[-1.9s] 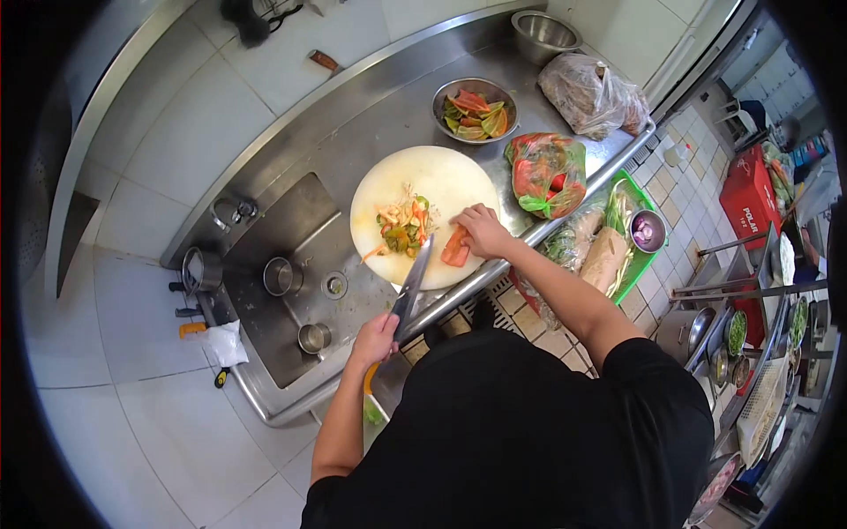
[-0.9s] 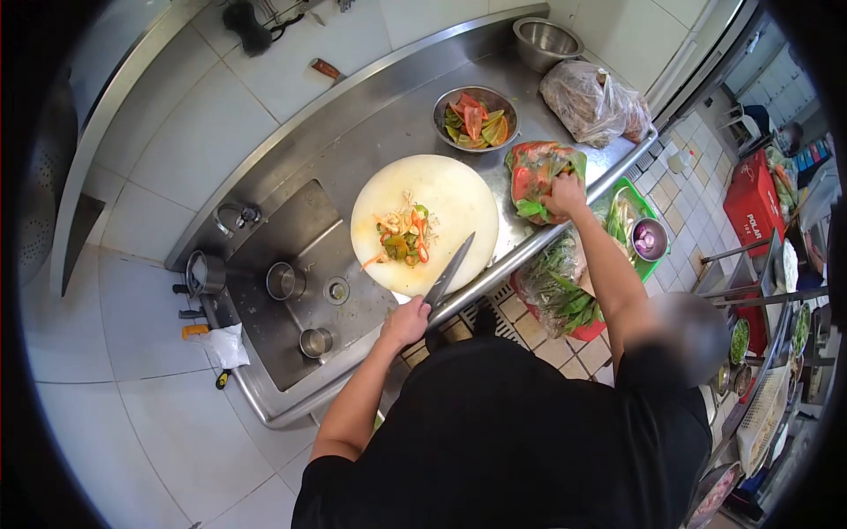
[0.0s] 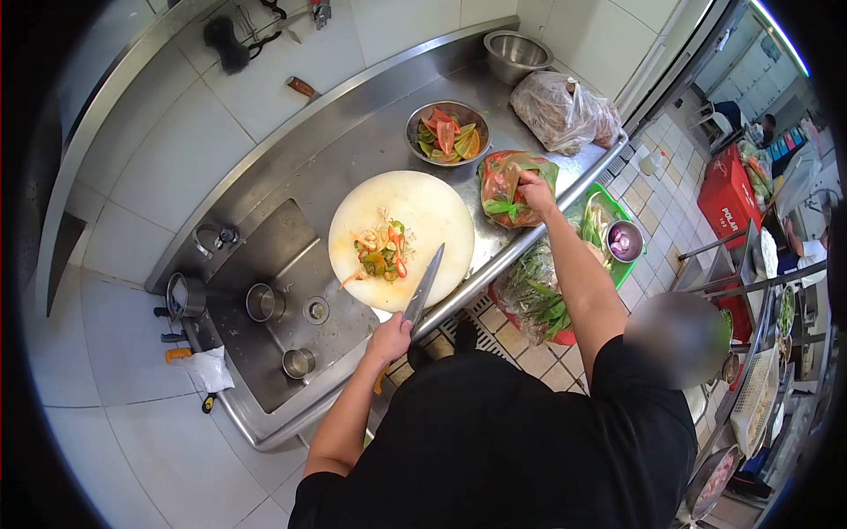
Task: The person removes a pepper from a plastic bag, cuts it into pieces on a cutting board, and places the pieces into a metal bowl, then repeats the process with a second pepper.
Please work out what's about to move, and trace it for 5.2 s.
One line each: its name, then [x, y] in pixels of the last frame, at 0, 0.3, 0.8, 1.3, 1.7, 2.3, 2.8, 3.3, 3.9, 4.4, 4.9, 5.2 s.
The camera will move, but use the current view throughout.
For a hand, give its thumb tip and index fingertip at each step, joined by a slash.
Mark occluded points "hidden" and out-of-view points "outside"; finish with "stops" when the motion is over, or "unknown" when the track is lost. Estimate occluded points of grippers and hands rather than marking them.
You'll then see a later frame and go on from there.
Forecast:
chef's knife with yellow handle: [413, 308] [431, 304] [392, 298] [385, 297] [401, 306] [405, 295] [406, 300] [402, 306] [401, 307] [407, 304] [407, 302] [406, 312]
red pepper: hidden hidden [559, 163] [440, 269] [430, 275] [431, 270] [429, 273] [428, 273] [428, 263] [434, 254] stops
left hand: [410, 322]/[404, 326] [428, 320]/[420, 320] [391, 308]/[385, 309] [384, 310]/[378, 311] [400, 330]/[394, 328] [402, 321]/[397, 315] [406, 318]/[401, 313] [399, 330]/[393, 322] [401, 319]/[394, 317] [406, 320]/[398, 319] [405, 319]/[397, 321] [402, 331]/[395, 333]
right hand: [513, 189]/[506, 176] [503, 202]/[508, 191] [571, 156]/[579, 158] [453, 276]/[451, 262] [424, 279]/[421, 267] [426, 274]/[421, 262] [423, 278]/[421, 262] [429, 284]/[422, 259] [442, 270]/[426, 261] [437, 280]/[435, 261] stops

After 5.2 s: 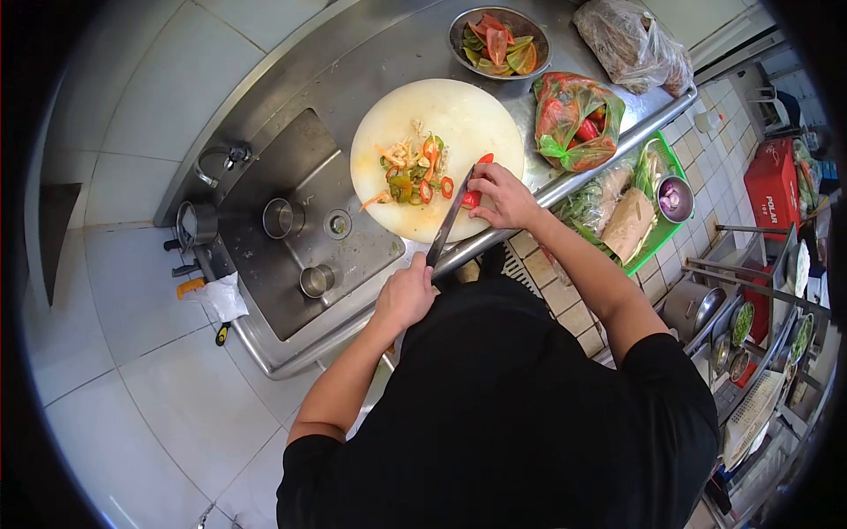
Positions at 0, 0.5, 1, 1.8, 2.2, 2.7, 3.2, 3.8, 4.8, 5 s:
chef's knife with yellow handle: [437, 246] [453, 217] [456, 209] [455, 224] [438, 242] [440, 264] [450, 252] [453, 251] [433, 254] [435, 254]
left hand: [430, 269]/[422, 268] [452, 236]/[441, 235] [455, 223]/[444, 219] [454, 243]/[442, 238] [436, 260]/[426, 261] [436, 274]/[435, 283] [449, 259]/[451, 266] [453, 253]/[457, 260] [430, 265]/[428, 276] [430, 269]/[426, 279]

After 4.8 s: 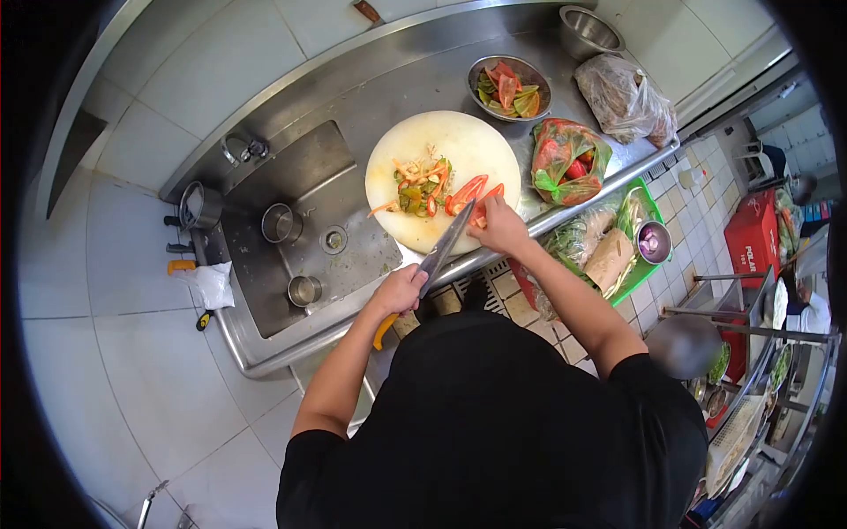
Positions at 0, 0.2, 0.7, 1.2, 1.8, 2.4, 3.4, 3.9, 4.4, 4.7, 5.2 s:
chef's knife with yellow handle: [431, 263] [432, 265] [434, 259] [411, 241] [422, 260] [422, 257] [419, 256] [417, 255] [426, 261] [457, 258] [433, 245]
red pepper: [487, 206] [490, 206] [494, 209] [513, 111] [498, 104] stops
red pepper half: [466, 194] [466, 194] [466, 194] [466, 194] [465, 209] [465, 213] [469, 210] [472, 208] [526, 81] stops
left hand: [427, 272]/[424, 284] [427, 277]/[421, 288] [426, 274]/[418, 277] [405, 259]/[403, 272] [410, 275]/[403, 283] [417, 260]/[416, 274] [413, 259]/[409, 275] [403, 270]/[400, 281] [417, 275]/[414, 286] [448, 272]/[440, 276] [426, 256]/[419, 259]
right hand: [477, 225]/[485, 209] [479, 232]/[486, 217] [498, 193]/[488, 173] [529, 118]/[534, 114] [457, 227]/[479, 181] [465, 226]/[478, 183] [478, 208]/[477, 201] [488, 199]/[489, 186] [572, 144]/[576, 145] [567, 175]/[578, 167] [581, 142]/[597, 130]

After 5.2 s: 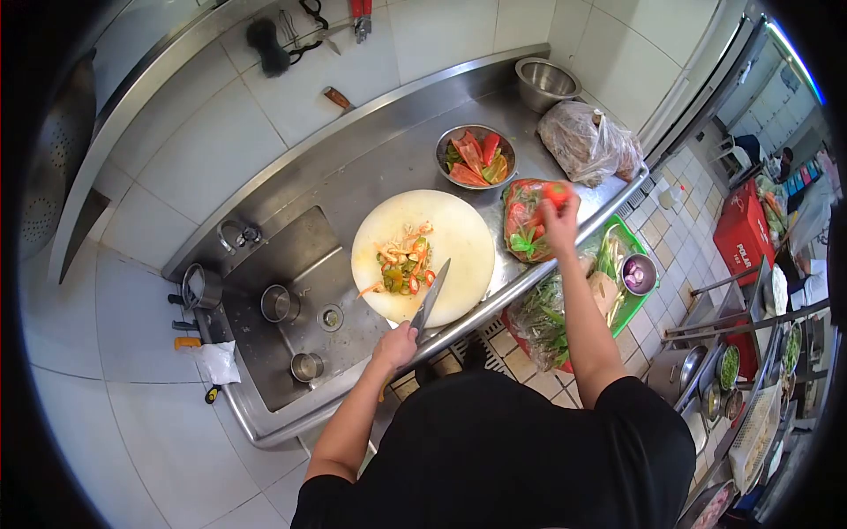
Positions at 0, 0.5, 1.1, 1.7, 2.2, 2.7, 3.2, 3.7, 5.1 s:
chef's knife with yellow handle: [420, 319] [422, 308] [431, 305] [425, 318] [420, 323] [424, 325] [425, 325] [422, 321] [428, 306]
red pepper: [556, 196] [452, 279] [457, 274] [456, 275] [458, 278] [455, 274] stops
left hand: [414, 330]/[408, 333] [422, 322]/[415, 323] [426, 328]/[422, 321] [423, 337]/[419, 332] [417, 335]/[411, 332] [416, 347]/[412, 341] [418, 352]/[416, 344] [415, 351]/[411, 339] [422, 325]/[417, 320]
right hand: [544, 201]/[559, 185] [450, 287]/[450, 270] [455, 280]/[453, 263] [455, 282]/[454, 265] [465, 284]/[468, 268] [456, 292]/[461, 278] [452, 291]/[456, 276] [453, 287]/[466, 255] [455, 287]/[463, 257]

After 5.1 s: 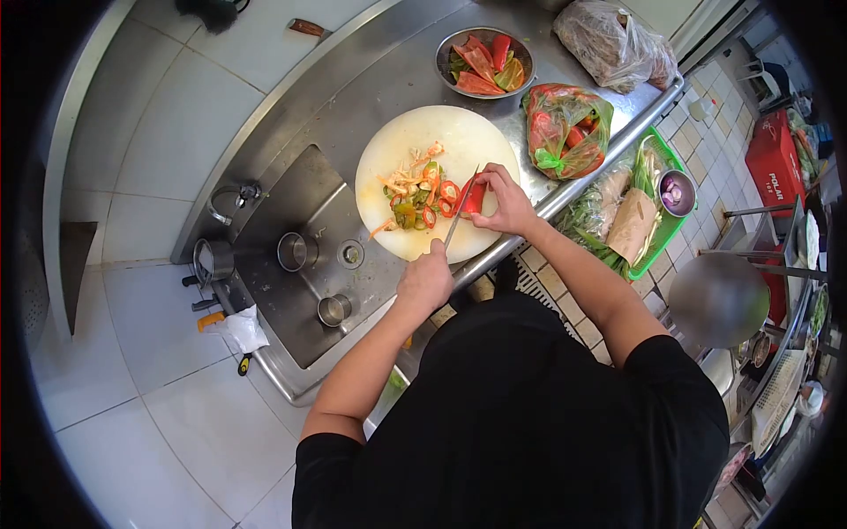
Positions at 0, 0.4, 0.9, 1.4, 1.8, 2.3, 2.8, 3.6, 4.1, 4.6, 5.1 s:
chef's knife with yellow handle: [446, 242] [434, 235] [444, 248] [442, 262] [450, 243] [450, 250] [457, 245] [439, 276] [446, 282] [445, 267] [449, 276]
red pepper: [471, 196] [468, 195] [469, 205] [470, 205] [470, 202] [469, 203] [473, 207] [479, 211] stops
left hand: [442, 265]/[436, 259] [431, 255]/[423, 255] [445, 265]/[437, 266] [439, 285]/[430, 284] [451, 258]/[441, 259] [448, 269]/[439, 267] [457, 260]/[447, 256] [429, 299]/[421, 300] [445, 291]/[441, 299] [444, 275]/[441, 283] [449, 281]/[453, 286]
right hand: [476, 216]/[482, 181] [475, 217]/[477, 178] [476, 227]/[479, 206] [470, 221]/[474, 204] [471, 223]/[477, 204] [470, 223]/[478, 205] [473, 221]/[481, 206] [485, 225]/[489, 186] [492, 218]/[495, 179] [499, 217]/[497, 181] [501, 227]/[487, 210]

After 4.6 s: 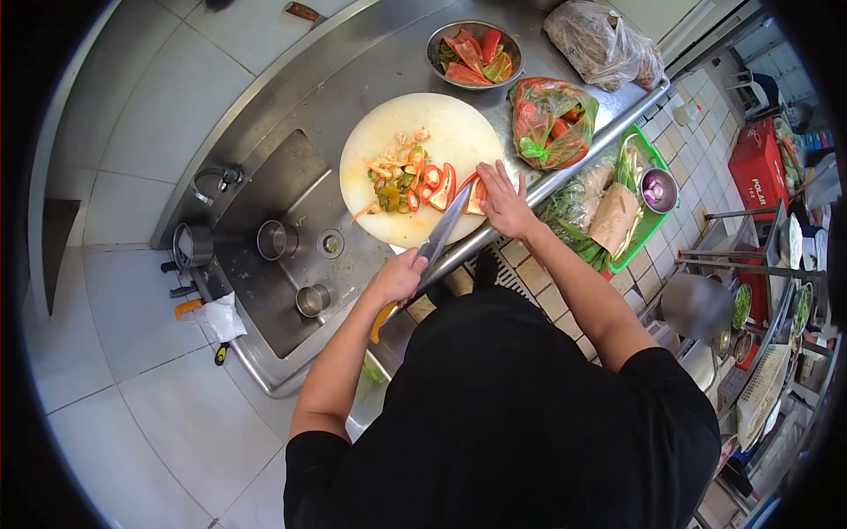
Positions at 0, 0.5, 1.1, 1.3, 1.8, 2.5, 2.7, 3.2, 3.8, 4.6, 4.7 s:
chef's knife with yellow handle: [427, 251] [431, 261] [426, 249] [428, 247] [403, 248] [401, 264] [401, 262] [397, 258] [401, 255] stops
red pepper: [474, 193] [470, 194] [474, 193] [464, 192] [455, 64] stops
left hand: [426, 259]/[424, 267] [431, 265]/[435, 271] [421, 261]/[414, 264] [419, 266]/[412, 267] [400, 263]/[399, 275] [396, 281]/[389, 284] [396, 280]/[387, 280] [389, 277]/[385, 277] [397, 270]/[391, 269] [403, 273]/[395, 273] [405, 274]/[398, 273]
right hand: [483, 203]/[482, 168] [485, 212]/[472, 195] [454, 153]/[445, 136] [467, 170]/[455, 139] [460, 131]/[464, 101] [470, 170]/[462, 162] [449, 171]/[444, 166] [435, 177]/[431, 174] stops

